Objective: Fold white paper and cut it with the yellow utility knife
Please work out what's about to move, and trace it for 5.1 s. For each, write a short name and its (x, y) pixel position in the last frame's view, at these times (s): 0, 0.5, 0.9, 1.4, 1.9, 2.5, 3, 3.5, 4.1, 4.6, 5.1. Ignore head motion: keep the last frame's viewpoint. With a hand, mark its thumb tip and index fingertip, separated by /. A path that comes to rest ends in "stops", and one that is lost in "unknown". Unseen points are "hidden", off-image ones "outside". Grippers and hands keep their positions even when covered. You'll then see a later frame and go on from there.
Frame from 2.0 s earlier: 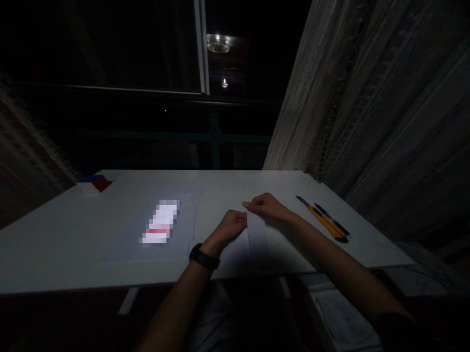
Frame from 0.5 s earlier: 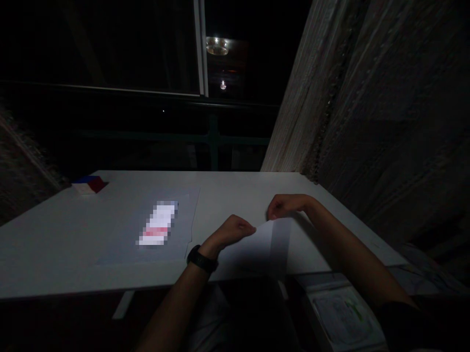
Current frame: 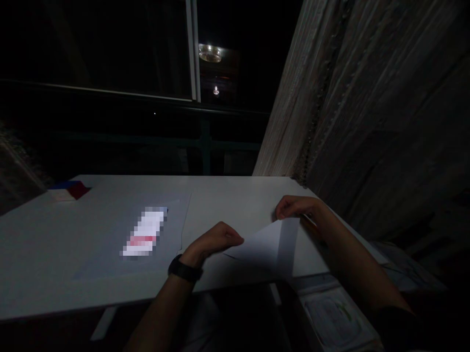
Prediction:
white folded paper: (266, 248) (254, 247) (240, 225) (238, 230) (245, 205) (249, 206) (249, 206) (251, 207) (253, 209) stops
right hand: (282, 220)/(279, 222) (271, 216)/(268, 217) (251, 201)/(248, 206) (245, 212)/(245, 215) (252, 198)/(252, 199) (255, 205)/(253, 205) (256, 207)/(253, 207) (258, 208)/(257, 207) (259, 209)/(261, 210) stops

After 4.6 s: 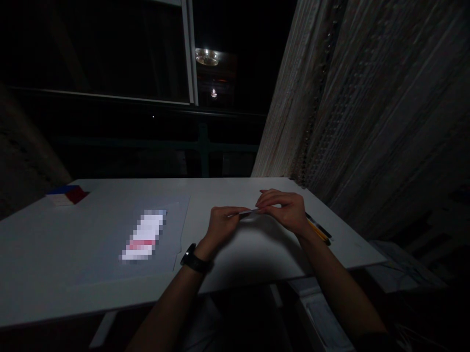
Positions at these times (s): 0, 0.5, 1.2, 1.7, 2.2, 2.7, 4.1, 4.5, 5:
white folded paper: (253, 213) (253, 214) (246, 221) (246, 227) (246, 225) (247, 224) (239, 237) (238, 241) (238, 241)
left hand: (239, 214)/(250, 212) (241, 214)/(249, 212) (249, 213)/(242, 220) (252, 217)/(245, 218) (252, 216)/(249, 217) (252, 218)/(252, 215) (256, 225)/(246, 226) stops
right hand: (258, 210)/(260, 211) (258, 209)/(260, 211) (253, 200)/(253, 198) (251, 203)/(256, 206) (252, 211)/(255, 212) (254, 214)/(256, 215) (251, 221)/(247, 210) (250, 221)/(244, 211) (249, 211)/(246, 202)

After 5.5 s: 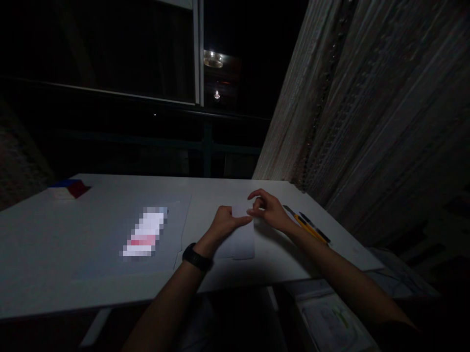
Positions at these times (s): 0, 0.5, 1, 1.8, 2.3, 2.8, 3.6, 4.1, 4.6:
white folded paper: (239, 236) (243, 231) (249, 230) (239, 225) (240, 234) (247, 235) (242, 245) (233, 236) (231, 227)
yellow utility knife: (310, 228) (310, 228) (310, 228) (310, 228) (310, 228) (310, 228) (310, 228) (298, 218) (294, 217)
left hand: (253, 219)/(246, 218) (256, 219)/(246, 228) (257, 224)/(256, 225) (247, 208)/(243, 210) (237, 202)/(234, 205) (238, 205)/(237, 207) (244, 235)/(236, 239) (225, 224)/(225, 229) (219, 230)/(227, 219)
right hand: (248, 212)/(249, 200) (253, 213)/(257, 201) (256, 220)/(254, 200) (250, 211)/(250, 211) (242, 221)/(251, 232) (254, 224)/(263, 233) (260, 235)/(267, 242) (302, 223)/(307, 225) (301, 224)/(306, 220)

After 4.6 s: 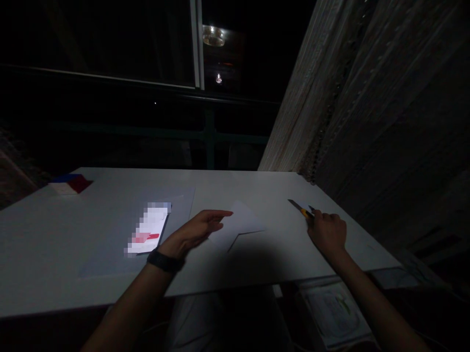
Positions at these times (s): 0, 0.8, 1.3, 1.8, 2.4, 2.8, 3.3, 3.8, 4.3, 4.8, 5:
white folded paper: (236, 224) (239, 232) (234, 233) (236, 229) (241, 227) (243, 231) stops
yellow utility knife: (305, 213) (263, 225) (262, 229) (263, 235) (271, 234) (271, 238) (270, 239) (269, 241) (270, 241) (270, 243) (274, 246)
left hand: (224, 227)/(233, 215) (243, 242)/(238, 220) (245, 223)/(248, 214) (243, 215)/(236, 216) (238, 205)/(228, 208) (252, 236)/(257, 222) (252, 235)/(255, 221) (255, 240)/(257, 223) unknown
right hand: (311, 219)/(316, 215) (269, 231)/(267, 225) (268, 233)/(265, 227) (270, 238)/(264, 231) (278, 237)/(272, 232) (276, 240)/(270, 230) (274, 243)/(269, 235) (273, 243)/(268, 235) (274, 246)/(268, 236) (276, 248)/(271, 239) (280, 251)/(273, 241)

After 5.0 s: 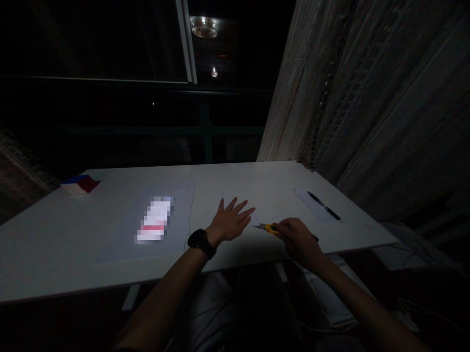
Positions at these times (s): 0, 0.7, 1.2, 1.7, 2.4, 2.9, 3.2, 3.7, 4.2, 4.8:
yellow utility knife: (271, 229) (266, 229) (270, 231) (285, 223) (274, 225) (266, 224) (263, 224) (262, 225) (260, 226) (253, 228)
right hand: (278, 234)/(271, 226) (272, 234)/(265, 226) (278, 236)/(271, 228) (289, 227)/(286, 221) (280, 231)/(276, 222) (271, 227)/(267, 221) (269, 228)/(264, 222) (268, 228)/(263, 223) (266, 230)/(259, 226) (260, 231)/(253, 228)

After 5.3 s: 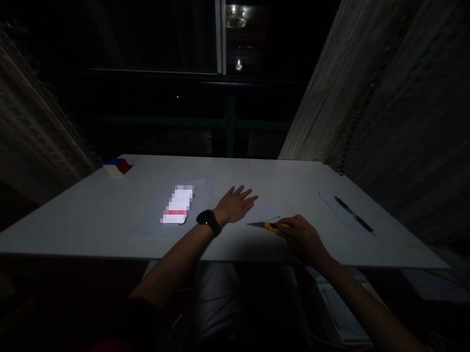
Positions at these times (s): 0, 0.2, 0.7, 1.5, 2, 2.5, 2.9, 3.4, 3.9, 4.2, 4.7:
white folded paper: (258, 213) (258, 213) (258, 213) (258, 214) (256, 213) (262, 211) (263, 214) (265, 214) (267, 209) (296, 199) (333, 211)
yellow utility knife: (272, 227) (269, 226) (269, 227) (263, 227) (262, 232) (352, 196) (351, 199) (351, 199) (349, 198) (353, 199) (358, 198)
black pen: (354, 214) (354, 214) (354, 214) (354, 214) (354, 214) (354, 214) (354, 214) (343, 194) (344, 194) (352, 196) (357, 191)
right hand: (279, 231)/(272, 227) (275, 230)/(268, 226) (275, 230)/(268, 227) (270, 232)/(264, 228) (272, 235)/(264, 229) (350, 200)/(350, 200) (341, 207)/(354, 206) (344, 204)/(352, 206) (339, 200)/(343, 206) (341, 198)/(343, 203) (343, 196)/(347, 201)

